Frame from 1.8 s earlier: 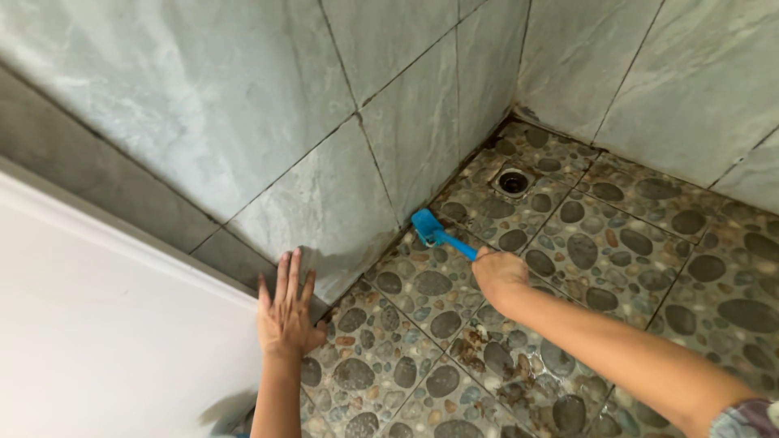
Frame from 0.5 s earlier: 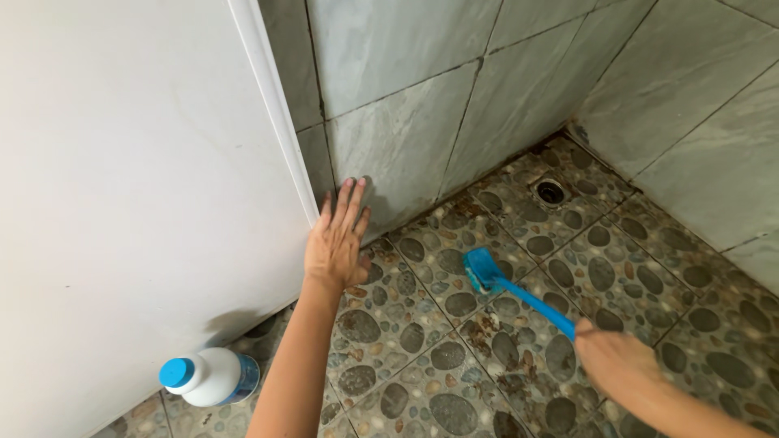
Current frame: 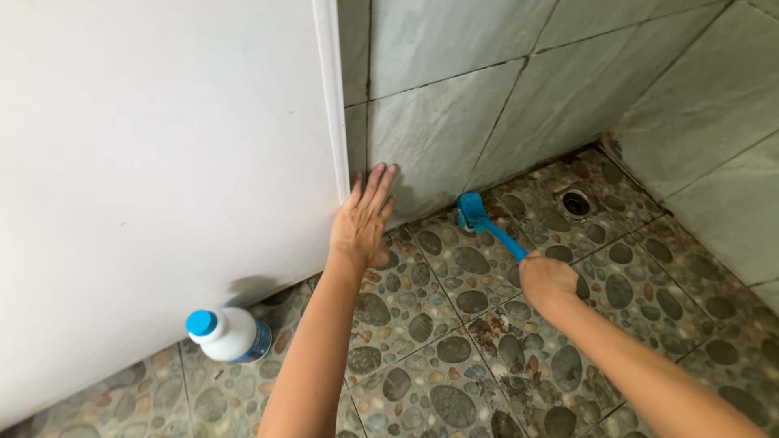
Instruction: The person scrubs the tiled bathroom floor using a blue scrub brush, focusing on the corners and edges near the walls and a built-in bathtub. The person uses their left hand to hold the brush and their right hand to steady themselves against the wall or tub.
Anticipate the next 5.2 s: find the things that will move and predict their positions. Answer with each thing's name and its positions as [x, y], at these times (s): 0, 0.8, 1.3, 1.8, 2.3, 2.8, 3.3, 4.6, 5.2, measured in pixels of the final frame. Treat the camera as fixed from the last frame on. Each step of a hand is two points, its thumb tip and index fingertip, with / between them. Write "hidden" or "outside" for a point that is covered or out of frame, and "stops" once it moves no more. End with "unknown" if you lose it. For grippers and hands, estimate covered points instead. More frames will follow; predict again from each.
blue scrub brush: [489, 225] [534, 243] [566, 286] [544, 216] [556, 272] [529, 222] [503, 235] [480, 280] [540, 267]
left hand: [383, 253]/[392, 195] [414, 248]/[429, 198] [395, 256]/[414, 208] [391, 251]/[409, 206] [410, 251]/[427, 207] [515, 282]/[498, 282] [478, 270]/[460, 271] [428, 306]/[405, 300] [500, 291]/[481, 288]
right hand: [532, 274]/[539, 265] [589, 296]/[595, 291] [643, 345]/[644, 347] [583, 261]/[586, 255] [623, 337]/[628, 337] [525, 283]/[543, 262] [560, 284]/[566, 267] [641, 283]/[657, 248] [635, 282]/[652, 246]

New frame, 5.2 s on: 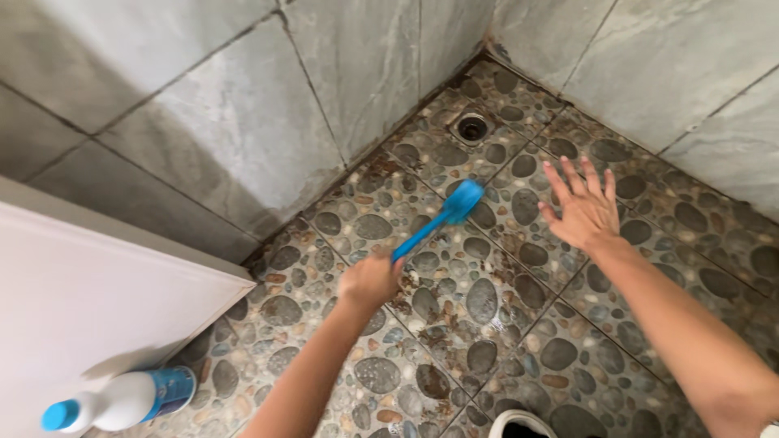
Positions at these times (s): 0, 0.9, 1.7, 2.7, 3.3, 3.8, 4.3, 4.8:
blue scrub brush: [438, 221] [381, 252] [441, 181] [442, 165] [386, 241] [392, 248] [507, 152] [411, 216]
left hand: [401, 260]/[387, 261] [336, 300]/[314, 308] [410, 216]/[390, 225] [418, 206]/[403, 219] [334, 289]/[315, 290] [337, 298]/[316, 297] [486, 188]/[466, 197] [363, 260]/[345, 263]
right hand: [540, 205]/[548, 162] [522, 203]/[525, 162] [535, 205]/[537, 164] [545, 208]/[548, 167] [546, 207]/[549, 166] [540, 202]/[539, 164] [571, 205]/[577, 172] [562, 199]/[565, 165]

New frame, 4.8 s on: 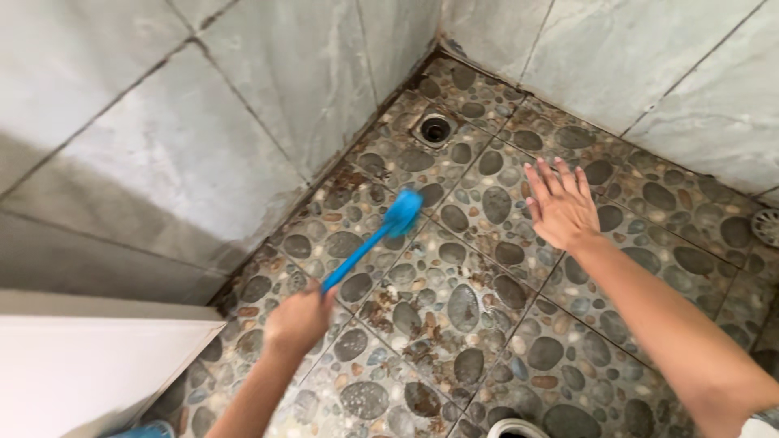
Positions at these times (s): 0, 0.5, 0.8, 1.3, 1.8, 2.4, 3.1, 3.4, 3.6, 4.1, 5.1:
blue scrub brush: [379, 236] [340, 256] [404, 194] [444, 187] [325, 318] [442, 219] [388, 212] [361, 227] [348, 237] [292, 247] [276, 233]
white bathroom door: [85, 363] [85, 363] [85, 363] [85, 363] [85, 363] [85, 363] [85, 363] [85, 363] [85, 363] outside outside
left hand: [332, 291]/[315, 295] [302, 317]/[281, 331] [373, 242]/[356, 253] [415, 235]/[396, 246] [259, 397]/[237, 390] [406, 270]/[387, 275] [370, 266]/[354, 277] [367, 276]/[353, 279] [366, 295]/[341, 283] [174, 294]/[163, 252] [181, 310]/[145, 287]
right hand: [530, 200]/[530, 164] [522, 196]/[521, 162] [541, 201]/[543, 165] [549, 194]/[551, 160] [528, 191]/[526, 155] [546, 196]/[547, 160] [484, 231]/[474, 221] [358, 250]/[369, 277] [342, 264]/[355, 271] [337, 248]/[347, 230] [305, 198]/[294, 202]

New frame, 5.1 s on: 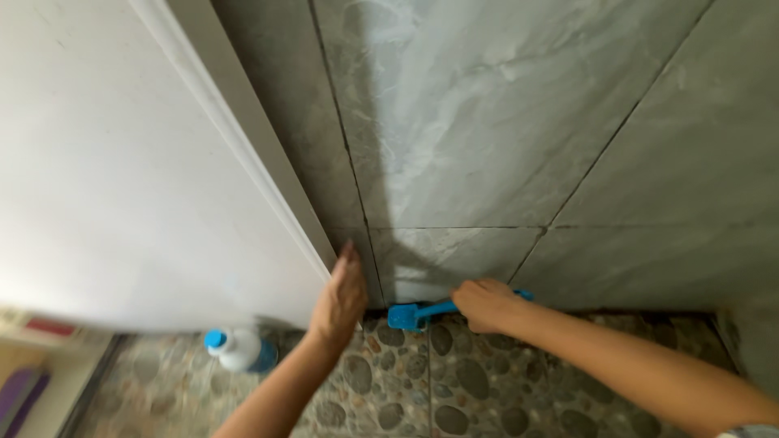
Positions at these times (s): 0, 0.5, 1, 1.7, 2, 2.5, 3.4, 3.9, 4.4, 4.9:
blue scrub brush: [436, 309] [457, 336] [444, 331] [459, 311] [473, 313] [450, 310] [450, 297] [469, 302] [456, 299] [463, 305]
white bathroom door: [158, 176] [162, 257] [167, 304] [140, 405] outside outside outside outside outside outside
left hand: [350, 299]/[351, 267] [360, 320]/[352, 312] [373, 379]/[366, 360] outside/[362, 427] outside outside/[382, 437] outside outside outside outside
right hand: [478, 313]/[468, 305] [497, 338]/[490, 321] [498, 339]/[463, 315] [497, 315]/[472, 300] [506, 320]/[506, 313] [475, 339]/[471, 320] [487, 318]/[487, 302] [531, 319]/[533, 307] [503, 318]/[505, 306] [522, 324]/[520, 312]

